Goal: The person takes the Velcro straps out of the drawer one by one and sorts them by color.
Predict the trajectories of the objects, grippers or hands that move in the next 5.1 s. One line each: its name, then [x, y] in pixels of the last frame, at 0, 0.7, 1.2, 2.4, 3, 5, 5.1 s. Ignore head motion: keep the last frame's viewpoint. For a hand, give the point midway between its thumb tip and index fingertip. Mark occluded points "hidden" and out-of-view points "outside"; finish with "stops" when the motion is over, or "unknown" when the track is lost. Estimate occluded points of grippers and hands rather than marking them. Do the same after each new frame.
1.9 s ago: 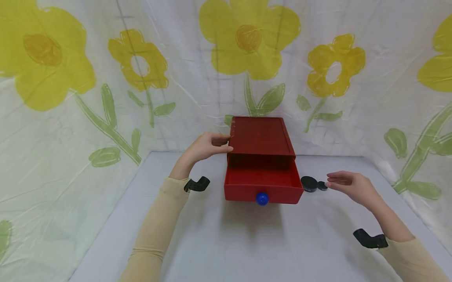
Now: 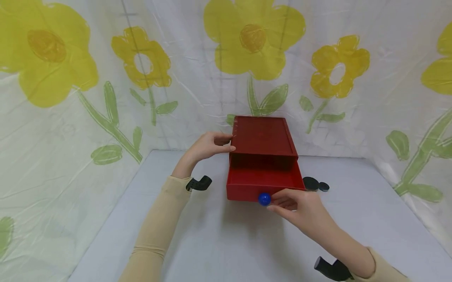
red top drawer with blue knob: [265, 186] [264, 182] [263, 171] [262, 163] stops
right hand: [267, 205] [263, 202] [264, 185] [261, 170] [261, 171] [256, 190] [256, 191]

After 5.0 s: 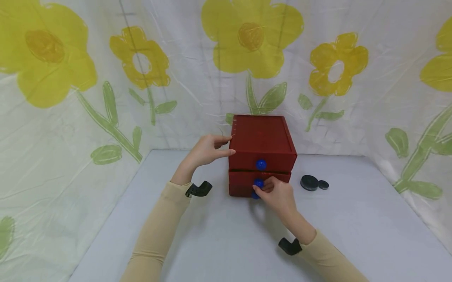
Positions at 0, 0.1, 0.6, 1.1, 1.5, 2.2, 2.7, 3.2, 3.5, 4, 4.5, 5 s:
red middle drawer with blue knob: [258, 180] [259, 181] [260, 183] [261, 188] [261, 191] [261, 196] stops
right hand: [256, 189] [256, 190] [256, 196] [257, 204] [258, 208] [258, 215] [258, 217] [258, 216] [260, 214] [273, 191] [272, 188] [267, 190]

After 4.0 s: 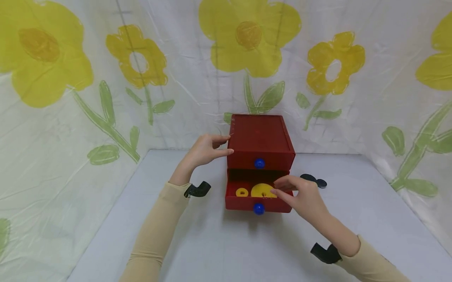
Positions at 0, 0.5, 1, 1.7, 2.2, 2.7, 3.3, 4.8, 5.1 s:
large yellow Velcro roll: [263, 192] [263, 192] [263, 192] [263, 192] [264, 192] [263, 188] [269, 185] [302, 182] [307, 182]
right hand: [271, 190] [270, 187] [266, 189] [259, 193] [259, 195] [260, 191] [268, 185] [301, 182] [306, 183]

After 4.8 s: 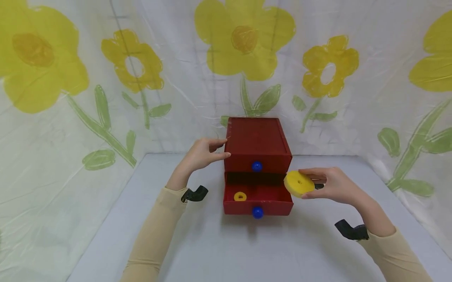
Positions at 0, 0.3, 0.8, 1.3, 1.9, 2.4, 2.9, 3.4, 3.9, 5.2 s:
large yellow Velcro roll: [299, 184] [305, 184] [312, 190] [315, 197] [316, 203] [317, 203] [317, 203] [315, 201] stops
right hand: [298, 184] [303, 185] [310, 191] [314, 198] [313, 202] [313, 201] [313, 201] stops

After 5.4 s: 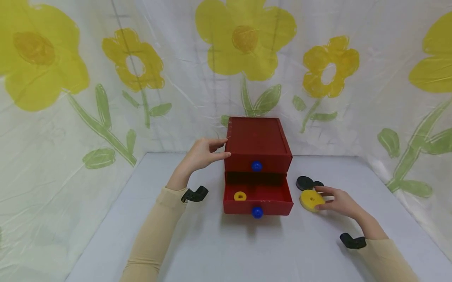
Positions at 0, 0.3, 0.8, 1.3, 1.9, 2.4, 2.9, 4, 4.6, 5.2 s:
right hand: [311, 197] [315, 193] [313, 187] [297, 184] [272, 183] [257, 186] [245, 189] [237, 192] stops

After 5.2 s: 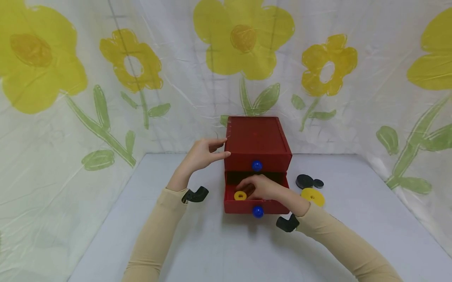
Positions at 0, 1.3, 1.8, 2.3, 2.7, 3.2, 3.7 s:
small yellow Velcro roll: [240, 196] [246, 191] [260, 186] [274, 183] [286, 181] [300, 180] [310, 181]
right hand: [238, 195] [243, 191] [257, 187] [272, 185] [283, 182] [297, 181] [308, 181]

